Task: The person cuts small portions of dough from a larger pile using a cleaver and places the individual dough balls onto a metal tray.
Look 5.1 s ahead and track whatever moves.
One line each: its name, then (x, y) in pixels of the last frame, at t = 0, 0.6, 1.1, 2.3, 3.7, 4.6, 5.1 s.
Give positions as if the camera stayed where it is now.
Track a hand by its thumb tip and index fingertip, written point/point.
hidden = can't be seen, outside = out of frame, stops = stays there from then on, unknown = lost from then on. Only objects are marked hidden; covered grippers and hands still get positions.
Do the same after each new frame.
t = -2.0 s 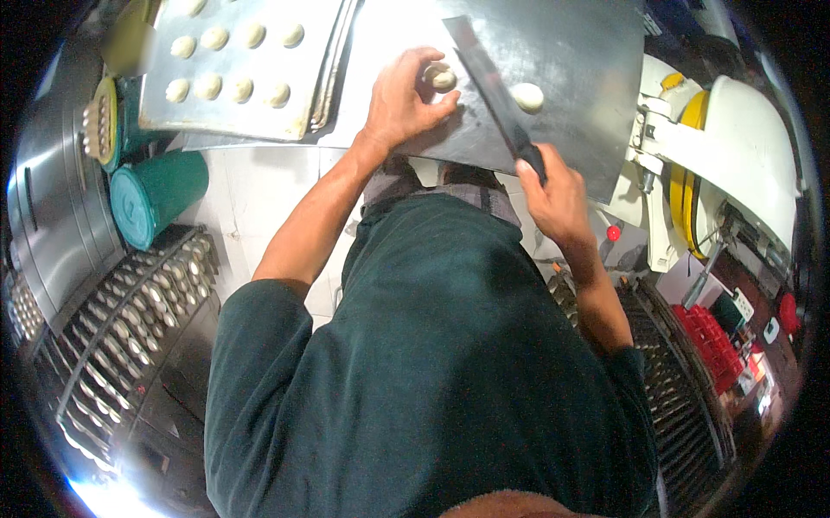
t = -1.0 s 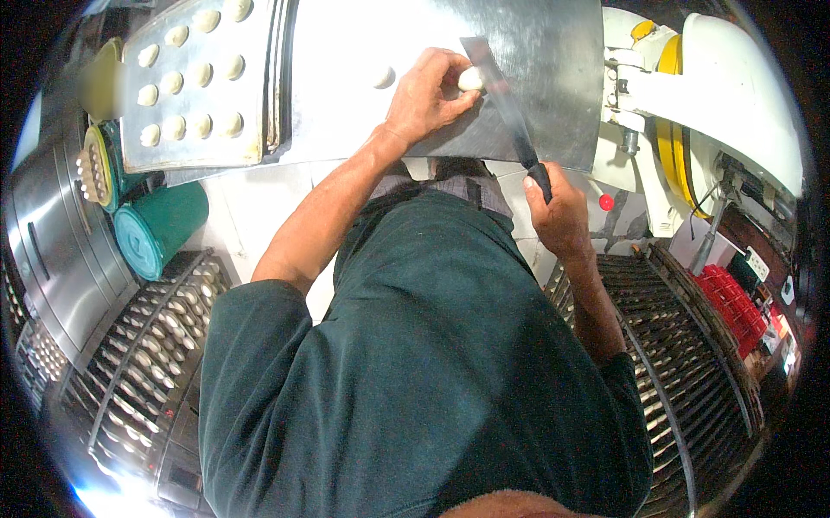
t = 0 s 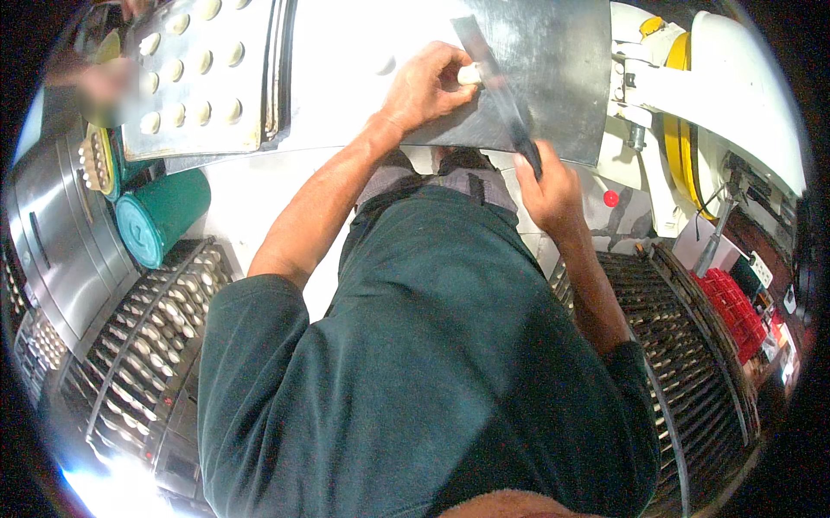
black-handled cleaver: (497, 93) outside outside stops
dough ball: (383, 63) (370, 58) (358, 52) hidden (134, 129) stops
dough ball: (469, 74) (420, 77) (131, 148) (125, 134) stops
dough ball: hidden hidden hidden hidden hidden (494, 69) (481, 40)
left hand: (474, 89)/(464, 61) (423, 90)/(410, 52) (142, 142)/(121, 145) (149, 136)/(136, 129) unknown
right hand: (516, 156)/(523, 144) (504, 69)/(508, 31) (358, 66)/(353, 43) (167, 120)/(166, 97) (527, 28)/(547, 13) (482, 57)/(483, 45) (494, 80)/(492, 72)

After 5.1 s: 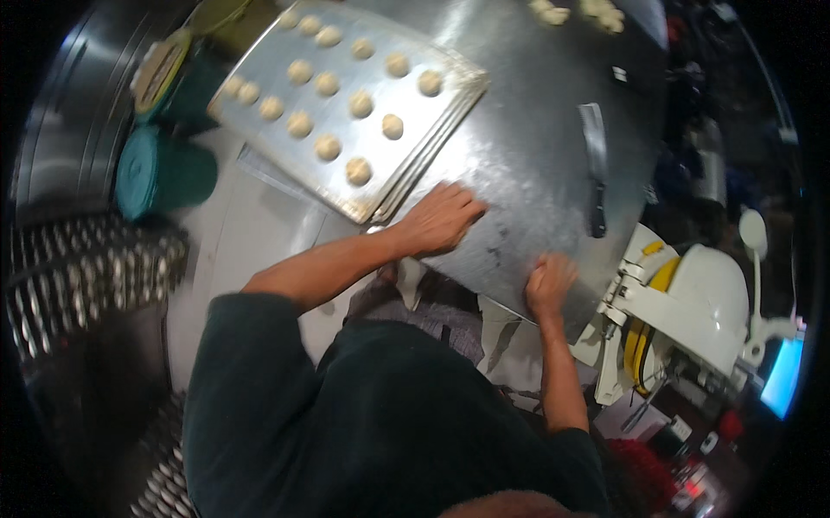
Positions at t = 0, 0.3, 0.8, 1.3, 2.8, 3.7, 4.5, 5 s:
dough ball: (546, 232) (546, 217) (547, 193) hidden hidden hidden hidden (546, 224)
left hand: (470, 223)/(479, 213) (498, 217)/(501, 208) (513, 192)/(519, 182) (513, 181)/(515, 172) (477, 196)/(483, 179) (508, 181)/(512, 165) (470, 196)/(479, 180) (501, 201)/(502, 181)
right hand: (535, 263)/(537, 255) (532, 225)/(534, 218) (542, 199)/(545, 191) (539, 204)/(540, 192) (534, 249)/(535, 243) (526, 187)/(527, 180) (530, 240)/(533, 233) (536, 224)/(543, 217)

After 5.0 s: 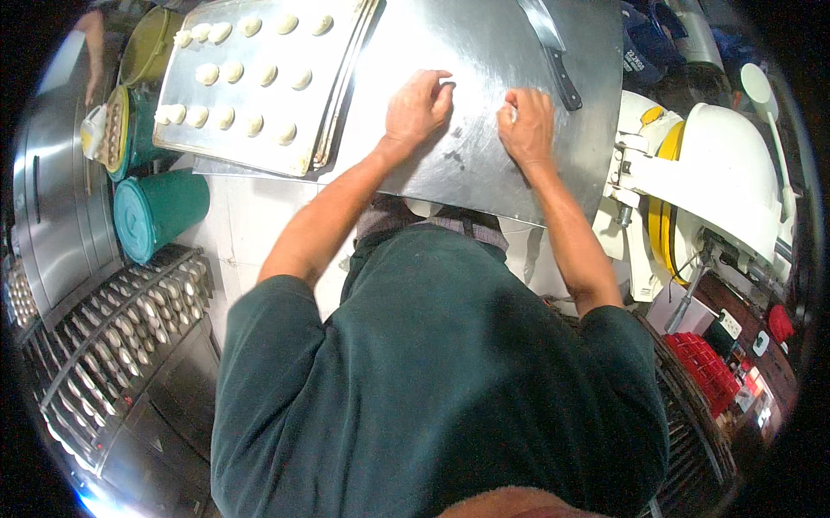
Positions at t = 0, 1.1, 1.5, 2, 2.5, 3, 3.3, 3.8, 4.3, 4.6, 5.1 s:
black-handled cleaver: (551, 49) (456, 146) (445, 124) (462, 155) (468, 152) (467, 151) (550, 171) (552, 163) (542, 160) (559, 178) (545, 167)
dough ball: (511, 114) (522, 132) (522, 132) (522, 132) (522, 132) (522, 132) (520, 132) (514, 129) (510, 133) stops
left hand: (450, 104)/(445, 84) (438, 125)/(423, 108) (437, 127)/(424, 105) (446, 134)/(425, 111) (444, 137)/(427, 110) (443, 139)/(429, 115) (517, 145)/(512, 119) (518, 144)/(509, 114) (517, 146)/(505, 119) (519, 152)/(509, 118) (517, 155)/(508, 127)
right hand: (502, 117)/(506, 108) (488, 198)/(496, 181) (477, 172)/(485, 161) (494, 204)/(501, 190) (499, 205)/(507, 192) (493, 193)/(499, 181) (559, 215)/(567, 201) (560, 205)/(566, 192) (546, 202)/(552, 189) (557, 226)/(565, 212) (546, 204)/(553, 195)

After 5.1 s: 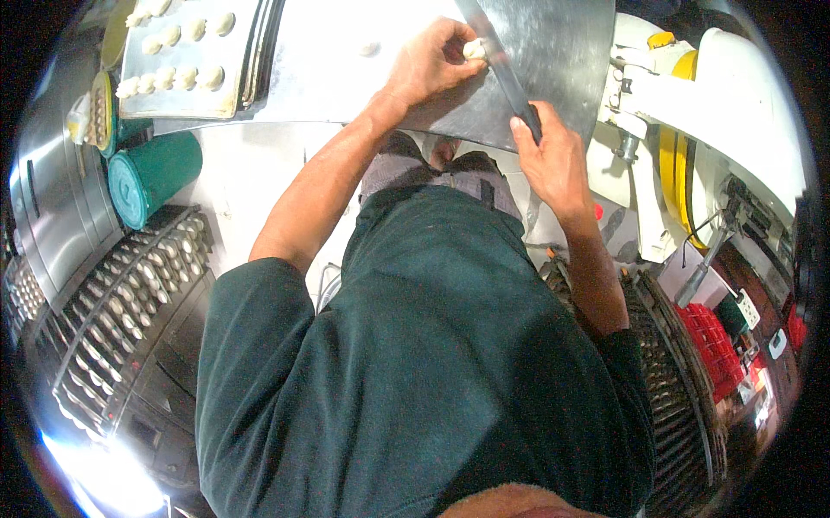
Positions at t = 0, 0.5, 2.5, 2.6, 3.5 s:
black-handled cleaver: (499, 67) outside outside outside hidden
metal baking tray: (184, 54) (184, 54) (184, 44) (180, 46) (51, 208)
dough ball: (475, 49) (397, 64) (162, 44) stops
left hand: (480, 67)/(466, 36) (404, 74)/(382, 39) (137, 57)/(145, 61) (135, 60)/(143, 65) (75, 235)/(80, 198)
right hand: (516, 122)/(528, 112) (494, 58)/(504, 22) (299, 30)/(308, 31) (300, 27)/(308, 29) (66, 153)/(80, 123)

